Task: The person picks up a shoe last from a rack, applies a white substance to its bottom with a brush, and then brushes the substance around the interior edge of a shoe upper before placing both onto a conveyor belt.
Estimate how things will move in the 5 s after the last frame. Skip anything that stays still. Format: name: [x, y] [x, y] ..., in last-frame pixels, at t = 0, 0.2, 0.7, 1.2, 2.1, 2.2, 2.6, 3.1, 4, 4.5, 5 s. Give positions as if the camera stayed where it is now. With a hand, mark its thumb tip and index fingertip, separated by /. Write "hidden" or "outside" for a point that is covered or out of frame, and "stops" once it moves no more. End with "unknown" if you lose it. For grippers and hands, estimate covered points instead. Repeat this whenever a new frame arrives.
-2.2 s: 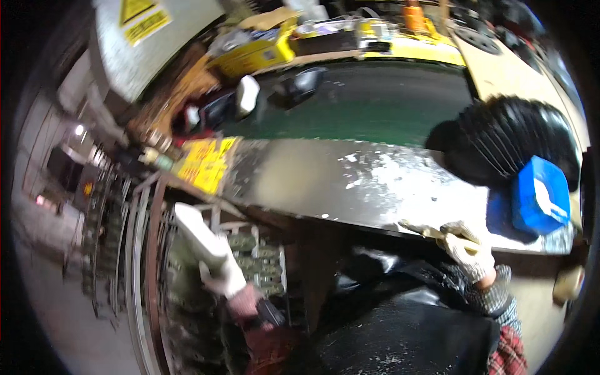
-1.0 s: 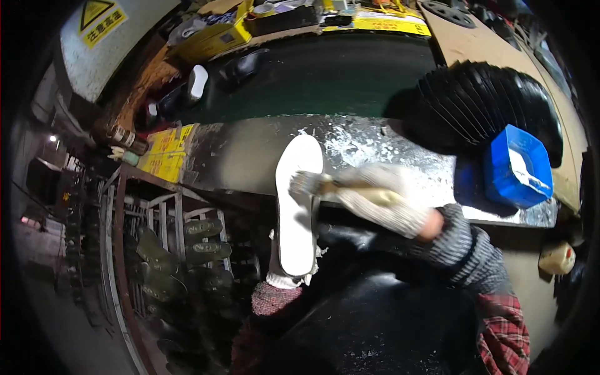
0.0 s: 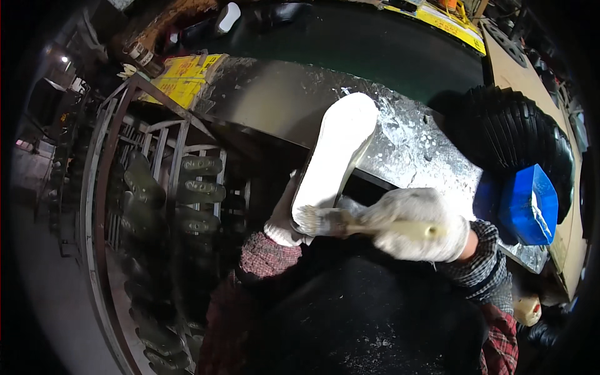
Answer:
wooden-handled glue brush: [361, 225] [386, 211] [399, 176] [358, 163] [534, 229] [559, 231] [556, 233] [431, 118] [403, 200] [490, 151] [444, 144]
green shoe last with white sole: [335, 161] [337, 162] [331, 168] [326, 124] [301, 16] stops
black shoe upper: hidden hidden hidden hidden [479, 138] [474, 141] [317, 139] [352, 134] [364, 102] [372, 129] [417, 153]
left hand: [295, 171]/[329, 165] [304, 172]/[337, 171] [289, 180]/[317, 178] [289, 136]/[317, 140] [465, 101]/[448, 99] [454, 89]/[444, 89] [255, 145]/[273, 145] [341, 172]/[351, 157] [344, 134]/[339, 139] [354, 154]/[355, 154] [377, 182]/[388, 159]
right hand: [400, 215]/[381, 208] [414, 225]/[403, 209] [414, 193]/[408, 171] [382, 178]/[362, 164] [533, 246]/[536, 231] [556, 245]/[560, 232] [556, 225]/[557, 229] [432, 141]/[436, 114] [420, 219]/[410, 197] [497, 176]/[496, 154] [447, 185]/[440, 141]

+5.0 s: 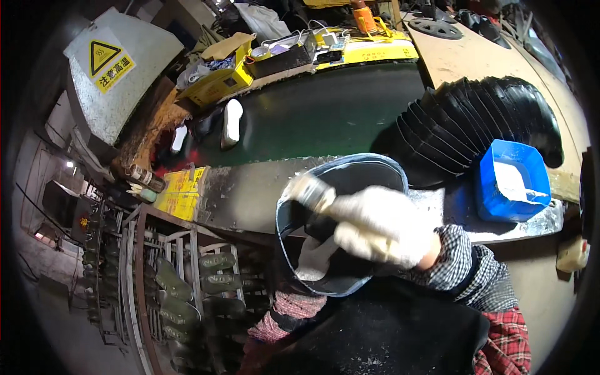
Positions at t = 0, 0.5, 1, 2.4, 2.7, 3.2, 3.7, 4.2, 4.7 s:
wooden-handled glue brush: [339, 212] [396, 196] [370, 213] [524, 202] [335, 205] [327, 168] [330, 291] [368, 207] [336, 195]
green shoe last with white sole: hidden hidden hidden [306, 243] [315, 242] [325, 240] [319, 235] [319, 243] [312, 250]
black shoe upper: [337, 220] [231, 120] stops
left hand: [331, 248]/[335, 225] [293, 153]/[293, 141] [170, 304]/[162, 302] [276, 263]/[318, 275] [284, 259]/[319, 259] [288, 258]/[321, 252] [288, 251]/[317, 245] [287, 257]/[317, 253] [276, 267]/[309, 261]
right hand: [353, 244]/[337, 210] [404, 205]/[407, 192] [378, 215]/[381, 206] [528, 204]/[527, 200] [342, 207]/[340, 196] [323, 176]/[329, 175] [347, 281]/[343, 278] [379, 217]/[377, 211] [348, 208]/[337, 194]

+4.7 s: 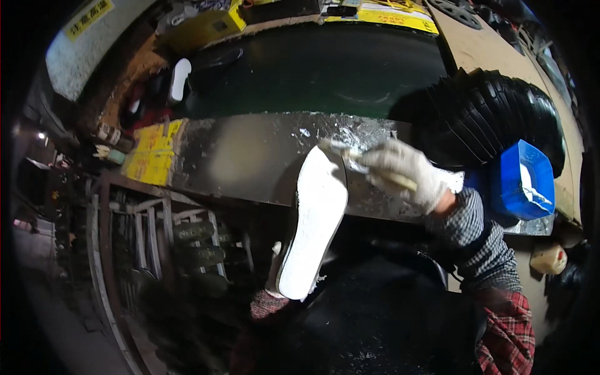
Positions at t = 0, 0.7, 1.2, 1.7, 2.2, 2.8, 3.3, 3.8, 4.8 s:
wooden-handled glue brush: [364, 162] [479, 215] [540, 221] [547, 203] [398, 148] [300, 212] [438, 230] [440, 264] [429, 185]
green shoe last with white sole: [314, 222] [253, 64] stops
black shoe upper: hidden [481, 165] [494, 145] [313, 187] [316, 199] [328, 160] [343, 173] [375, 204] [225, 81]
left hand: [269, 241]/[310, 234] [349, 130]/[354, 130] [409, 101]/[405, 121] [241, 188]/[251, 168] [309, 206]/[316, 188] [339, 202]/[346, 185] [313, 194]/[310, 192] [334, 211]/[335, 191] [222, 192]/[216, 174]
right hand: [376, 178]/[365, 161] [473, 231]/[479, 214] [536, 234]/[543, 219] [544, 195]/[545, 198] [416, 171]/[416, 139] [299, 238]/[293, 190] [447, 245]/[443, 221] [452, 270]/[443, 250] [446, 183]/[439, 186]

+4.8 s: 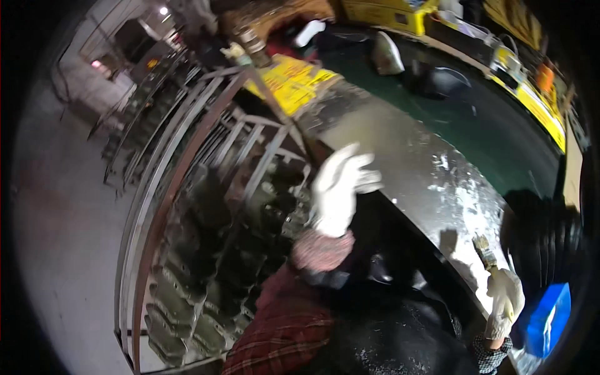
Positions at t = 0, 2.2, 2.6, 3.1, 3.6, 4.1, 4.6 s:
wooden-handled glue brush: [493, 270] [454, 284] [459, 282] [433, 308] [459, 263] [494, 292] [525, 346]
green shoe last with white sole: hidden [414, 242] [418, 240] [417, 235] [397, 239] [405, 120] [410, 63]
left hand: [354, 167]/[354, 148] [375, 242]/[398, 252] [379, 237]/[409, 248] [379, 234]/[407, 245] [359, 238]/[385, 247] [384, 145]/[398, 156] [520, 216]/[512, 230]
right hand: [506, 277]/[498, 276] [473, 262]/[472, 256] [457, 271]/[455, 260] [446, 320]/[446, 305] [456, 280]/[459, 265] [483, 308]/[495, 293] [519, 356]/[529, 345]

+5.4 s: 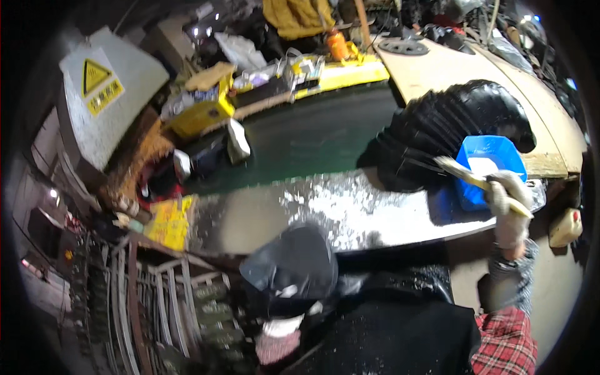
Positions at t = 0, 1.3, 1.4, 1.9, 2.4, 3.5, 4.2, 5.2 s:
wooden-handled glue brush: [480, 184] [406, 222] [399, 227] [395, 250] [400, 235] [515, 133] [393, 234] [329, 247]
green shoe last with white sole: hidden hidden hidden hidden hidden [253, 250] [307, 264] [309, 262]
black shoe upper: [289, 270] [306, 218] [306, 220] [302, 223] [247, 154] stops
left hand: [298, 273]/[298, 257] [299, 231]/[299, 250] [307, 238]/[310, 248] [295, 250]/[306, 246] [261, 200]/[259, 189] [222, 304]/[236, 276] [278, 289]/[323, 292] [285, 283]/[311, 272]
right hand: [487, 183]/[484, 175] [408, 232]/[402, 220] [409, 235]/[405, 225] [405, 257]/[402, 245] [415, 247]/[413, 234] [525, 141]/[525, 128] [395, 244]/[384, 231] [332, 270]/[329, 263]

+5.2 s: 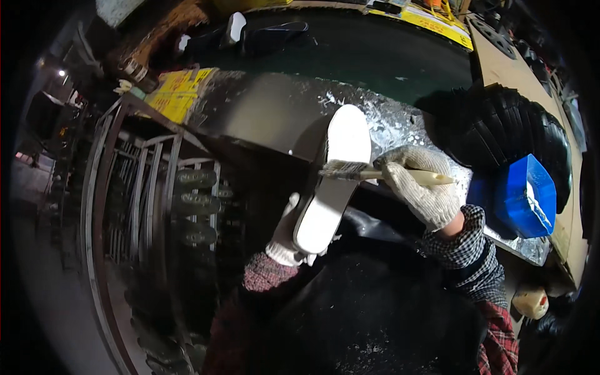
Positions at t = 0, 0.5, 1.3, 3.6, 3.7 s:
wooden-handled glue brush: [382, 174] [362, 226] [457, 185] [333, 231] [349, 231]
green shoe last with white sole: [333, 180] [327, 183] [320, 50] stops
black shoe upper: hidden hidden [496, 143] [360, 128] [370, 126]
left hand: [290, 193]/[327, 192] [285, 196]/[326, 196] [328, 84]/[343, 96] [349, 160]/[349, 164] [350, 154]/[348, 159]
right hand: [376, 204]/[373, 193] [391, 226]/[385, 219] [453, 211]/[458, 186] [351, 254]/[345, 210] [362, 271]/[352, 232]

